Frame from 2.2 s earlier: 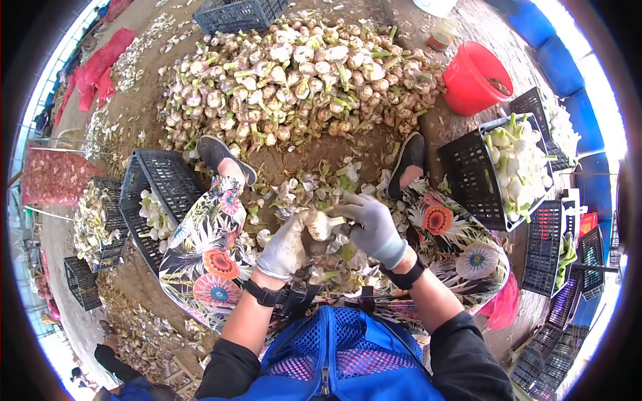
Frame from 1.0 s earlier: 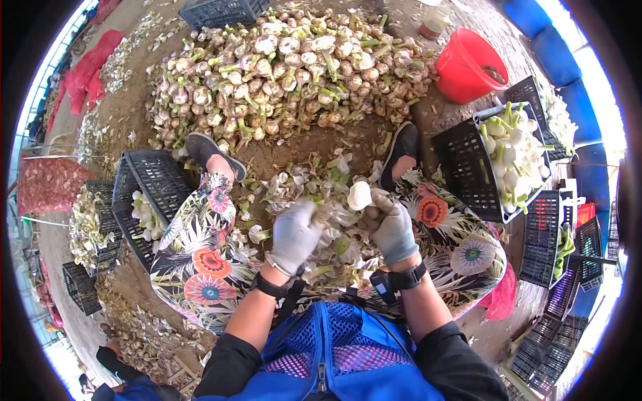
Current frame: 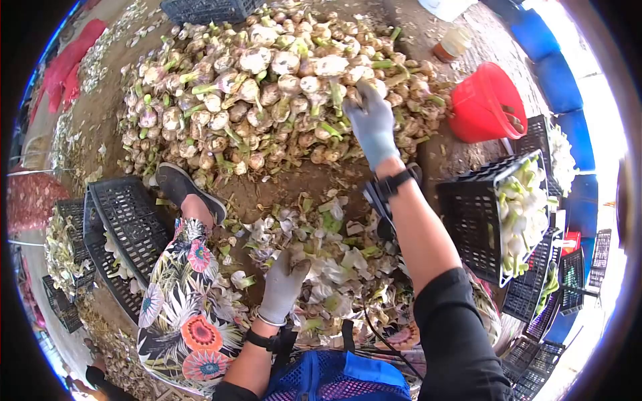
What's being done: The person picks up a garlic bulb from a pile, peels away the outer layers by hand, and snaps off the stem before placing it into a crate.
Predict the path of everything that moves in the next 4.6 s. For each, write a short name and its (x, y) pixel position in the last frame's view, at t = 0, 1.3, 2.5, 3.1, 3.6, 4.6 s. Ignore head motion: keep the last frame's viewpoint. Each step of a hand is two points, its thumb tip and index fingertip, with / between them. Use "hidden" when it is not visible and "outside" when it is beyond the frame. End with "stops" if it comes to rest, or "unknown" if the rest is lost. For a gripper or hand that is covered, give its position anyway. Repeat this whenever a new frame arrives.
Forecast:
garlic bulb with long green stem: (373, 90) (318, 324) (367, 296) (352, 330) (355, 303) hidden
left hand: (306, 261)/(302, 249) (310, 329)/(317, 307) (324, 330)/(310, 303) (329, 329)/(337, 315) (361, 333)/(347, 318) (301, 263)/(297, 259)
right hand: (344, 103)/(360, 85) (341, 317)/(331, 301) (385, 301)/(389, 289) (375, 328)/(372, 323) (382, 287)/(378, 285) (303, 211)/(294, 198)

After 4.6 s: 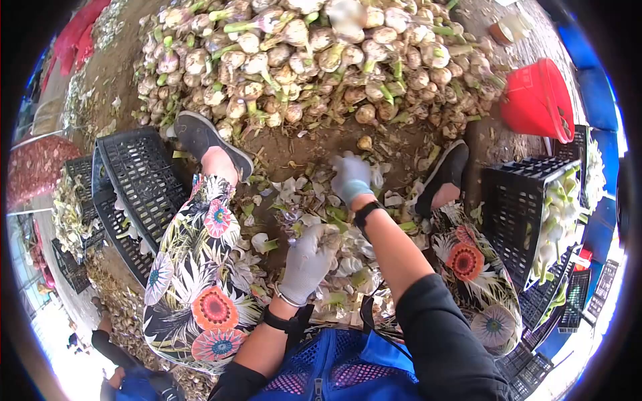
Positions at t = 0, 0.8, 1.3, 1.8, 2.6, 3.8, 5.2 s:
small garlic bulb with green stem: (339, 162) (344, 274) (351, 294) (356, 307) (357, 306) (366, 314) hidden
left hand: (340, 238)/(334, 231) (351, 293)/(353, 263) (353, 314)/(356, 283) (335, 302)/(362, 297) (350, 331)/(369, 309) (343, 339)/(349, 330) (331, 277)/(322, 257)
right hand: (341, 175)/(332, 159) (368, 266)/(364, 262) (381, 295)/(374, 285) (389, 305)/(378, 290) (386, 305)/(378, 281) (370, 313)/(365, 291) (396, 157)/(395, 145)

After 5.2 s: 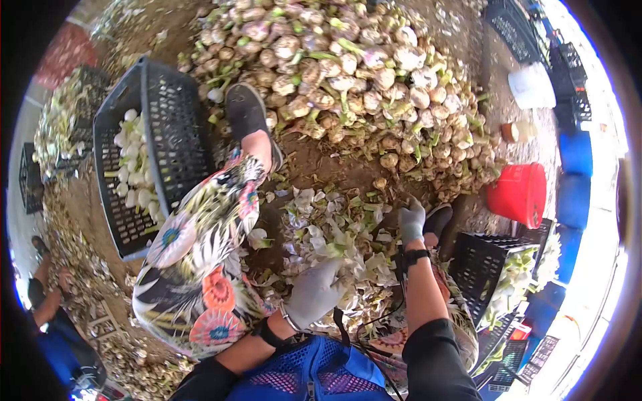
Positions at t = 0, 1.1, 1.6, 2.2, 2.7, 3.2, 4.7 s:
small brownish garlic bulb: (379, 183) (350, 264) (346, 275) (354, 277) (360, 278) (348, 277) (362, 288)
left hand: (352, 281)/(346, 263) (366, 314)/(361, 288) (348, 321)/(358, 309) (363, 312)/(375, 300) (376, 326)/(379, 300) (358, 311)/(370, 291) (371, 309)/(371, 305)
right hand: (401, 203)/(402, 193) (379, 289)/(375, 275) (374, 321)/(372, 306) (384, 302)/(379, 297) (386, 298)/(384, 285) (374, 311)/(376, 294) (395, 321)/(398, 304)

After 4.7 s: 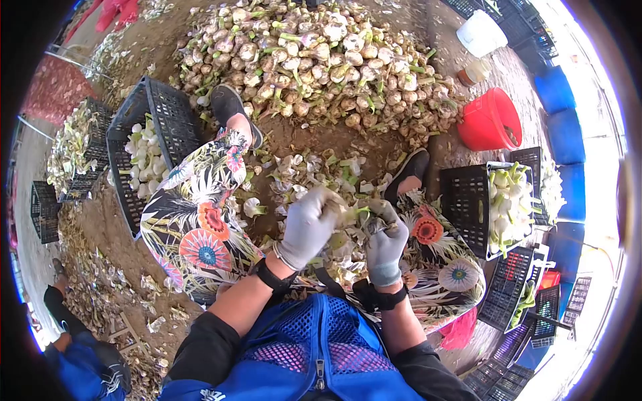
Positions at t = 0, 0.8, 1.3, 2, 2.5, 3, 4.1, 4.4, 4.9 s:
small brownish garlic bulb: (341, 214) (358, 214) (378, 220) (393, 255) (400, 238) (398, 235) (352, 214) (344, 214) (327, 201)
left hand: (337, 203)/(336, 202) (335, 214)/(346, 203) (358, 240)/(352, 230) (390, 266)/(392, 258) (400, 248)/(399, 233) (392, 246)/(402, 227) (355, 216)/(356, 199) (345, 219)/(345, 203) (325, 197)/(327, 196)
right hand: (372, 225)/(366, 203) (373, 218)/(377, 202) (402, 217)/(401, 203) (405, 236)/(402, 225) (412, 239)/(416, 226) (408, 242)/(410, 231) (363, 217)/(351, 220) (354, 219)/(344, 217) (336, 211)/(331, 208)

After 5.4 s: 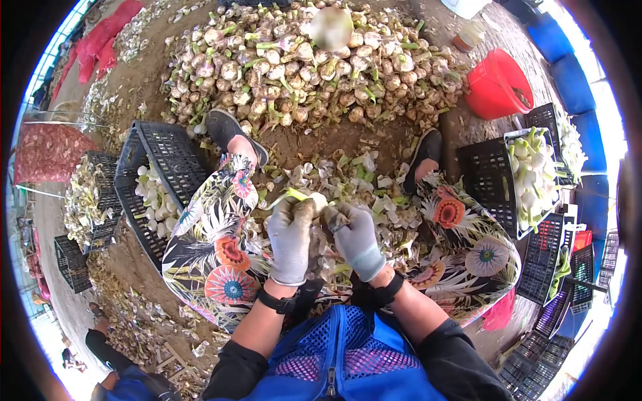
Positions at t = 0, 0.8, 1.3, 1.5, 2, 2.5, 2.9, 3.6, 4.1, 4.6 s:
round garlic bulb with green stem: (356, 114) (352, 118) (330, 200) (343, 211) (355, 226) (374, 243) (390, 226) (415, 218) (449, 209) hidden
left hand: (310, 201)/(313, 200) (308, 174)/(306, 167) (343, 215)/(327, 184) (360, 225)/(342, 193) (359, 228)/(357, 208) (361, 215)/(382, 228) (360, 236)/(364, 231) (375, 235)/(382, 233) (391, 226)/(390, 234) (345, 199)/(349, 195)
right hand: (329, 210)/(325, 207) (360, 132)/(363, 130) (388, 180)/(378, 172) (367, 197)/(359, 202) (377, 219)/(369, 210) (393, 226)/(400, 189) (412, 210)/(405, 207) (435, 203)/(421, 197) (470, 197)/(460, 194) (520, 126)/(526, 116)

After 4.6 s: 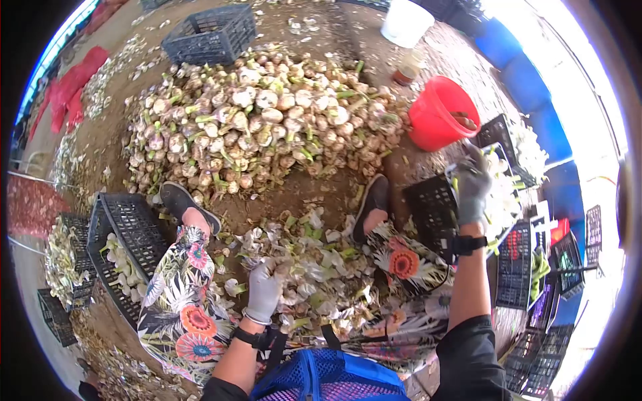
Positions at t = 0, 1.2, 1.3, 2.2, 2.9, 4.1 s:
large garlic bulb with thick stem: hidden (308, 168) (305, 185) (295, 313) (338, 295) (323, 301)
left hand: (285, 266)/(289, 262) (279, 201)/(266, 188) (292, 209)/(268, 187) (272, 305)/(299, 299) (303, 312)/(310, 304) (337, 321)/(319, 285)
right hand: (459, 160)/(465, 146) (311, 172)/(308, 158) (307, 182)/(305, 172) (320, 308)/(314, 290) (364, 276)/(357, 274) (343, 288)/(336, 282)

